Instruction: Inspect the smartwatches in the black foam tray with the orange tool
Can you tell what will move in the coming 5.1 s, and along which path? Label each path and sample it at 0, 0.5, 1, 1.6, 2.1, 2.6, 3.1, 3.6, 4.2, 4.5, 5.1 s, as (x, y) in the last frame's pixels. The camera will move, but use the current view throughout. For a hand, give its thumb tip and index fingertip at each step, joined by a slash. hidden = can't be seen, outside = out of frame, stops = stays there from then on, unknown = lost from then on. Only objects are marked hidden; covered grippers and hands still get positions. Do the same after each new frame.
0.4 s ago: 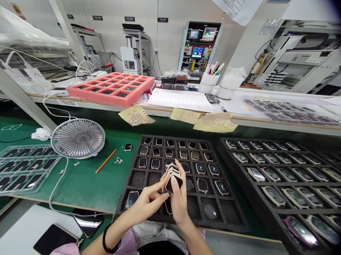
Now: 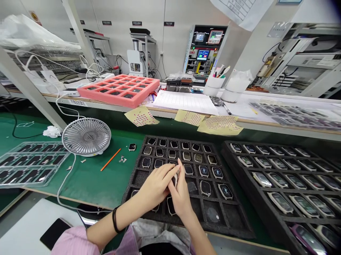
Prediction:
stack of silver smartwatches: (175, 178) (170, 186) (181, 195) (233, 199) (233, 198) (227, 192) (231, 193) (230, 191) (224, 187) (222, 187) (221, 189)
silver smartwatch: hidden hidden hidden (183, 175) (191, 183) (198, 191) (198, 189) stops
left hand: (167, 182)/(180, 167) (174, 192)/(178, 174) (186, 205)/(194, 188) (193, 170)/(192, 167) (199, 177)/(206, 181) (206, 191)/(208, 193) (206, 188)/(205, 185) (204, 189)/(206, 186) (203, 190)/(204, 186) (203, 190)/(204, 187) (203, 190)/(207, 189)
right hand: (170, 177)/(179, 159) (172, 185)/(169, 170) (179, 197)/(177, 187) (230, 196)/(226, 186) (229, 194)/(224, 185) (224, 189)/(219, 181) (227, 189)/(221, 180) (227, 189)/(221, 180) (221, 184)/(215, 178) (219, 185)/(214, 179) (219, 187)/(212, 181)

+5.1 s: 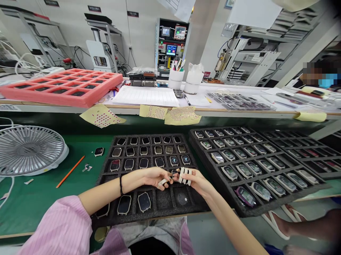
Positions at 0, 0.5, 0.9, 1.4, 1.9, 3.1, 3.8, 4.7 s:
stack of silver smartwatches: (184, 176) (184, 176) (184, 176) (196, 173) (150, 173) (142, 182) hidden hidden
silver smartwatch: (163, 183) (162, 183) (162, 183) (141, 177) (110, 176) hidden (123, 186) hidden
left hand: (169, 182)/(174, 179) (169, 182)/(173, 178) (169, 182)/(173, 179) (145, 176)/(152, 159) (112, 179)/(107, 159) (138, 189)/(146, 171) (125, 196)/(132, 177) (98, 218)/(105, 202)
right hand: (181, 175)/(177, 170) (181, 175)/(177, 171) (181, 175)/(177, 171) (193, 172)/(187, 166) (144, 177)/(144, 168) (137, 180)/(135, 175) (153, 179)/(150, 172) (144, 207)/(135, 192)

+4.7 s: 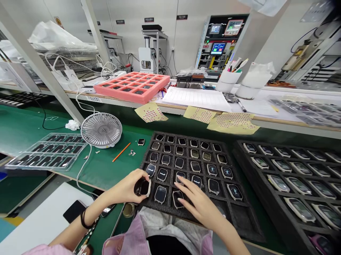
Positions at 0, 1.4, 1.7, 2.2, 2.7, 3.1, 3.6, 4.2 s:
stack of silver smartwatches: (143, 188) (180, 194) (171, 191) (174, 180) (173, 180) (173, 181) (168, 186) (172, 181)
left hand: (144, 193)/(150, 182) (179, 202)/(181, 186) (171, 193)/(176, 178) (133, 154)/(135, 154) (151, 162)/(151, 164) (164, 184)/(165, 189) (165, 192)/(161, 185) (132, 151)/(132, 152)
right hand: (181, 200)/(174, 183) (187, 187)/(182, 178) (166, 181)/(164, 172) (174, 172)/(169, 168) (175, 169)/(166, 167) (173, 171)/(165, 167) (167, 176)/(162, 167) (172, 171)/(169, 161)

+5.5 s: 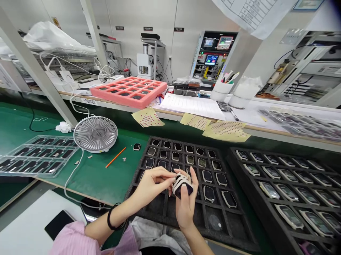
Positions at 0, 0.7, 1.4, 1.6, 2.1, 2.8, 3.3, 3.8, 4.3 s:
stack of silver smartwatches: (182, 186) (174, 182) (175, 181) (171, 185) (168, 193) (164, 203) (171, 187) (166, 191) (171, 195)
left hand: (176, 181)/(179, 179) (154, 177)/(161, 166) (126, 161)/(124, 162) (134, 163)/(135, 162) (159, 192)/(167, 197) (163, 203)/(162, 196) (168, 201)/(177, 177) (167, 198)/(172, 182) (164, 201)/(166, 173)
right hand: (184, 185)/(191, 170) (177, 179)/(184, 164) (178, 175)/(180, 162) (174, 173)/(169, 163) (167, 181)/(158, 171) (162, 190)/(155, 187) (166, 186)/(176, 167) (166, 192)/(164, 173) (167, 199)/(163, 185)

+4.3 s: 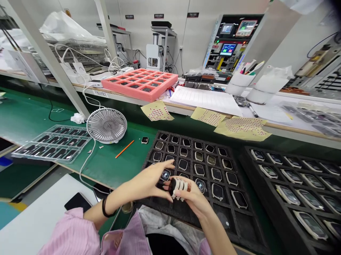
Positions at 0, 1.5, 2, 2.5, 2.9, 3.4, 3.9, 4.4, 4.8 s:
stack of silver smartwatches: (179, 188) (194, 194) (195, 195) (196, 194) (194, 195) (196, 198) (200, 201) (203, 206) (203, 204)
left hand: (172, 193)/(174, 167) (153, 121)/(152, 121) (155, 146)/(156, 144) (152, 178)/(156, 169) (164, 178)/(168, 169) (166, 180)/(170, 172) (182, 194)/(187, 183) (200, 191)/(205, 180) (187, 191)/(195, 186)
right hand: (174, 192)/(171, 179) (192, 195)/(188, 183) (192, 196)/(188, 183) (192, 195)/(190, 183) (190, 198)/(187, 184) (192, 201)/(189, 186) (194, 203)/(192, 188) (197, 212)/(193, 194) (197, 210)/(194, 191)

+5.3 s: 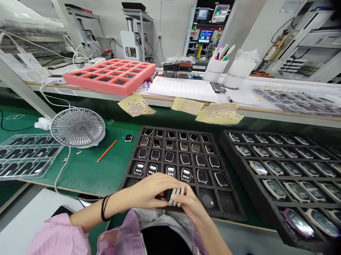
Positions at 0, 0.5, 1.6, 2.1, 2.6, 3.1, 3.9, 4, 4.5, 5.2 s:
orange stick tool: (107, 151) (107, 151) (111, 144) (111, 146) (120, 147) (135, 153) (137, 155) (138, 155) (142, 157) (138, 151)
stack of silver smartwatches: (175, 196) (152, 192) hidden hidden hidden hidden hidden hidden hidden hidden
silver smartwatch: (205, 138) (205, 138) (202, 136) (193, 135) (189, 134) (151, 145) (148, 148) (146, 147) (144, 149) (144, 151)
left hand: (172, 205)/(185, 188) (152, 200)/(161, 183) (107, 149)/(109, 142) (106, 149)/(110, 148) (116, 150)/(121, 152) (129, 155)/(134, 155) (132, 160)/(136, 155) (135, 160)/(142, 156) (138, 159)/(146, 166) (137, 155)/(140, 164)
right hand: (171, 197)/(166, 183) (169, 185)/(162, 178) (204, 136)/(202, 135) (193, 132)/(193, 136) (187, 130)/(190, 133) (151, 137)/(150, 141) (148, 140)/(148, 145) (147, 140)/(147, 145) (144, 141)/(145, 146) (144, 142)/(146, 148)

